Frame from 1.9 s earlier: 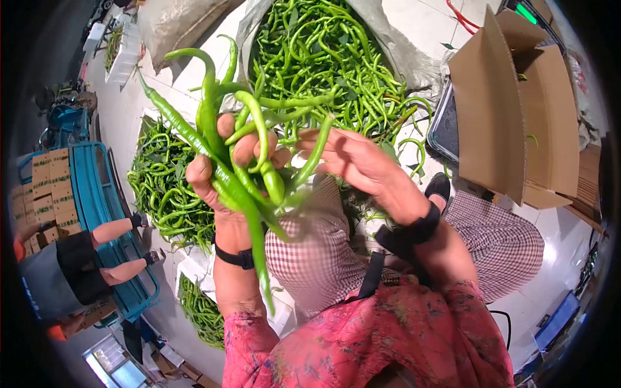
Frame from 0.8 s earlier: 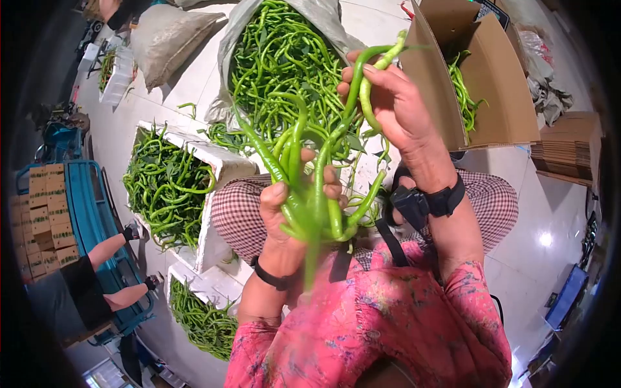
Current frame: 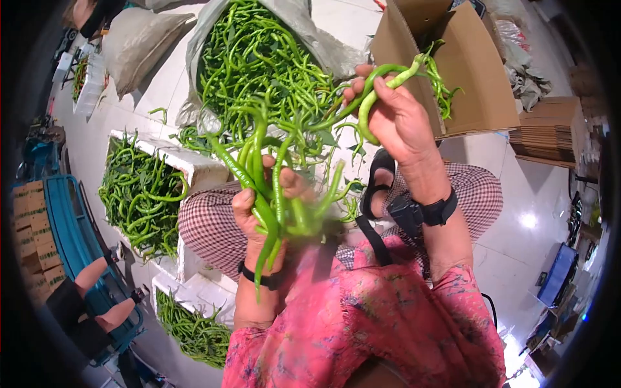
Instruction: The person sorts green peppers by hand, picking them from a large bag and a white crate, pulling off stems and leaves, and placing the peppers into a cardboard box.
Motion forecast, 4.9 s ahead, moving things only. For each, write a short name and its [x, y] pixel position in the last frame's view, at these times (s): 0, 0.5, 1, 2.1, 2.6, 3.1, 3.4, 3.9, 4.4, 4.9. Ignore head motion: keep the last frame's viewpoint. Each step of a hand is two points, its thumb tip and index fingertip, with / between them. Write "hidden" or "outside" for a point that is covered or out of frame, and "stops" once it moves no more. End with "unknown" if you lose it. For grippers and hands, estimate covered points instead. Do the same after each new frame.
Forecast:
bunch of green peppers: [270, 184] [274, 181] [277, 181] [284, 186] [268, 191] [277, 190] [280, 191] [285, 179] [303, 185] [277, 188]
pair of curved green peppers: [376, 87] [427, 108] [493, 92] hidden hidden hidden hidden hidden hidden hidden
curved green pepper: hidden hidden hidden hidden hidden [312, 203] [311, 208] [333, 164] [375, 169] hidden
left hand: [241, 197]/[265, 157] [250, 188]/[274, 151] [251, 191]/[276, 153] [268, 187]/[286, 152] [251, 205]/[275, 159] [259, 194]/[282, 155] [261, 185]/[283, 153] [274, 182]/[293, 151] [305, 168]/[315, 158] [259, 182]/[273, 161]
right hand: [382, 78]/[362, 71] [435, 86]/[399, 73] [503, 79]/[473, 46] [348, 196]/[356, 201] [479, 48]/[474, 28] [330, 199]/[320, 188] [328, 196]/[312, 185] [331, 171]/[321, 161] [409, 167]/[387, 145] [347, 211]/[343, 208]

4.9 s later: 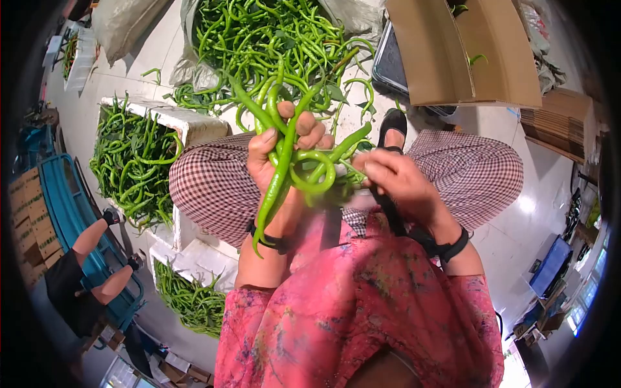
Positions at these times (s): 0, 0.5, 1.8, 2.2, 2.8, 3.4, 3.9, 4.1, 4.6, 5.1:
bunch of green peppers: [286, 141] [278, 133] [290, 125] [295, 117] [318, 118] [329, 115] [296, 126] [311, 125] [327, 114] [323, 112]
curled green pepper: [325, 165] [346, 131] [454, 90] [488, 54] hidden hidden hidden hidden hidden hidden
left hand: [264, 134]/[283, 108] [257, 117]/[270, 104] [286, 125]/[298, 103] [318, 130]/[317, 99] [346, 129]/[343, 106] [363, 143]/[361, 129] [312, 113]/[320, 103] [314, 112]/[330, 103] [324, 114]/[340, 106] [298, 108]/[335, 88]
right hand: [366, 172]/[361, 168] [427, 118]/[416, 113] [481, 97]/[468, 82] [512, 76]/[512, 59] [364, 115]/[361, 117] [388, 105]/[382, 104] [400, 93]/[395, 91] [393, 94]/[385, 88] [339, 135]/[336, 113] [332, 149]/[335, 101]

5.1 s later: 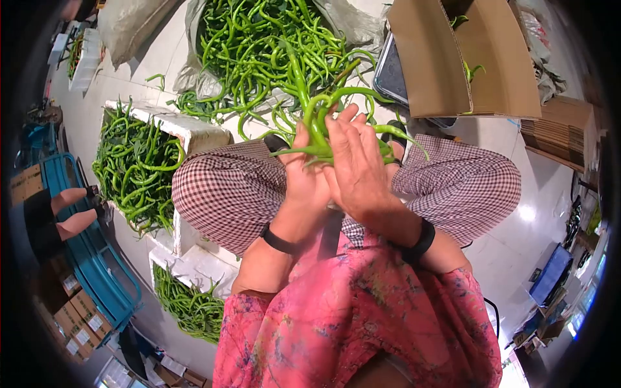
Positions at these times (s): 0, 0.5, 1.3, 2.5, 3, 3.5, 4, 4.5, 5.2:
bunch of green peppers: [322, 126] [353, 114] [437, 107] [466, 51] hidden hidden hidden hidden hidden
small bunch of green peppers: hidden hidden hidden hidden [360, 95] [360, 95] [360, 95] [362, 94] [319, 92]
left hand: [298, 123]/[334, 103] [332, 133]/[350, 107] [298, 143]/[309, 126] [183, 127]/[188, 115] [278, 122]/[284, 122] [307, 120]/[304, 117] [313, 157]/[311, 155] [317, 129]/[317, 125] [297, 111]/[301, 113]
right hand: [330, 163]/[333, 116] [344, 142]/[359, 109] [480, 82]/[425, 54] [483, 53]/[483, 43] [352, 133]/[353, 129] [322, 116]/[321, 120] [334, 157]/[340, 165] [367, 106]/[374, 99] [318, 101]/[318, 101]

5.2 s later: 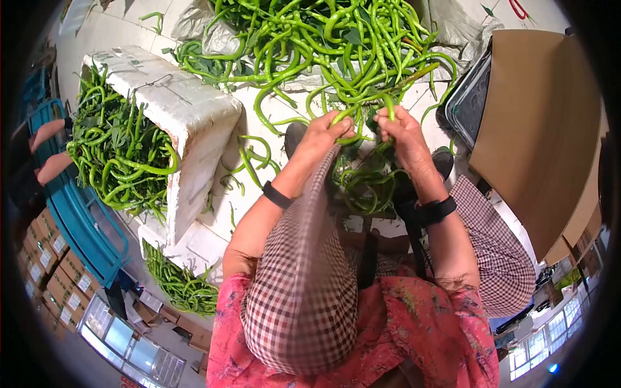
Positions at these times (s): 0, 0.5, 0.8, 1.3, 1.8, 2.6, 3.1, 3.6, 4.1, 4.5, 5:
bunch of green peppers: [344, 116] [320, 90] [317, 73] [294, 100] [323, 100] [256, 92] [262, 132] [291, 122] [301, 113] [285, 89] [254, 63]
small bunch of green peppers: [388, 105] [405, 101] [424, 73] [406, 104] [392, 115] [382, 117] [381, 117] [383, 118] [384, 118] [402, 109] [418, 125]
left hand: [349, 120]/[353, 121] [331, 91]/[322, 89] [335, 74]/[321, 76] [308, 107]/[299, 108] [330, 106]/[319, 102] [255, 103]/[250, 90] [267, 134]/[267, 130] [282, 130]/[289, 115] [300, 116]/[302, 100] [293, 101]/[295, 87] [265, 63]/[260, 45]
right hand: [384, 119]/[380, 114] [399, 111]/[389, 109] [417, 87]/[407, 89] [396, 110]/[393, 110] [380, 124]/[380, 126] [374, 128]/[375, 132] [373, 124]/[373, 127] [374, 129]/[373, 132] [374, 128]/[372, 130] [392, 113]/[388, 113] [405, 134]/[401, 132]

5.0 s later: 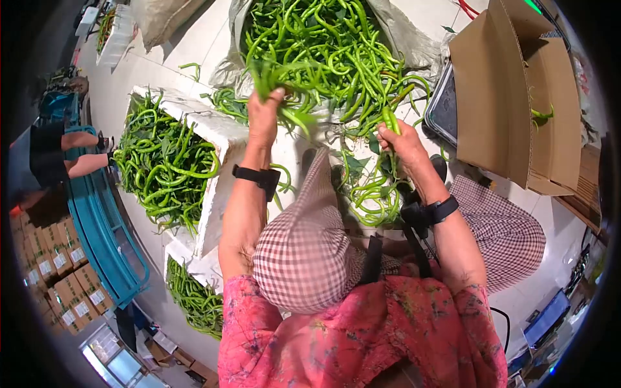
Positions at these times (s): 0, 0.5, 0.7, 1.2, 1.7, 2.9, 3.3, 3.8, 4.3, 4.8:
bunch of green peppers: [277, 92] [217, 99] [178, 158] [364, 227] [389, 194] [368, 200] [364, 197] [394, 202] [382, 182] [381, 182]
small bunch of green peppers: [390, 121] [438, 110] [451, 128] [435, 181] [411, 168] [388, 161] [383, 161] [417, 174] [403, 183] [409, 193]
left hand: [283, 91]/[280, 82] [211, 99]/[211, 78] [150, 156]/[157, 117] [389, 232]/[382, 198] [416, 200]/[407, 174] [380, 185]/[374, 163] [378, 183]/[371, 164] [417, 205]/[411, 177] [392, 190]/[388, 172] [394, 187]/[390, 170]
right hand: [381, 129]/[379, 130] [449, 108]/[426, 97] [472, 124]/[451, 108] [434, 229]/[440, 195] [410, 206]/[408, 187] [448, 239]/[446, 230] [452, 224]/[452, 215] [415, 235]/[428, 192] [397, 208]/[394, 181] [399, 210]/[393, 196]

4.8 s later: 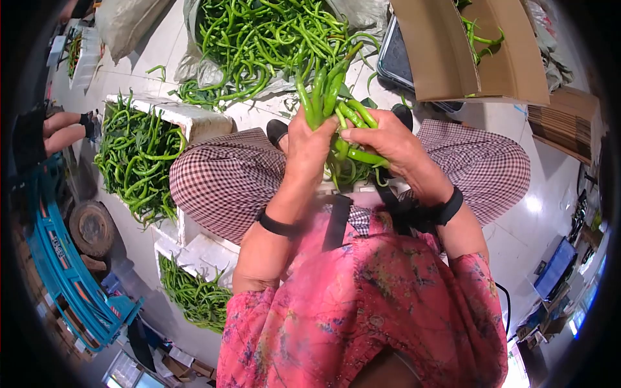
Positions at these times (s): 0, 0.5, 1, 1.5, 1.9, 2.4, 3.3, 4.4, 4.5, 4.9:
bunch of green peppers: [322, 112] [308, 96] [287, 107] [313, 115] [329, 110] [336, 111] [322, 114] [317, 123] [320, 123] [338, 104]
small bunch of green peppers: [357, 121] [376, 90] [426, 80] [506, 59] [505, 2] [470, 23] hidden hidden hidden hidden
left hand: [336, 115]/[331, 102] [322, 101]/[311, 82] [296, 96]/[288, 89] [315, 98]/[310, 88] [332, 100]/[325, 89] [339, 105]/[346, 86] [336, 102]/[331, 86] [312, 97]/[318, 86] [317, 98]/[324, 86] [342, 114]/[335, 83]
right hand: [344, 133]/[339, 125] [378, 86]/[358, 78] [447, 72]/[421, 70] [537, 103]/[498, 70] outside [392, 123]/[382, 106] [386, 68]/[368, 70] [417, 73]/[415, 66] [358, 131]/[365, 108] [342, 136]/[333, 108]

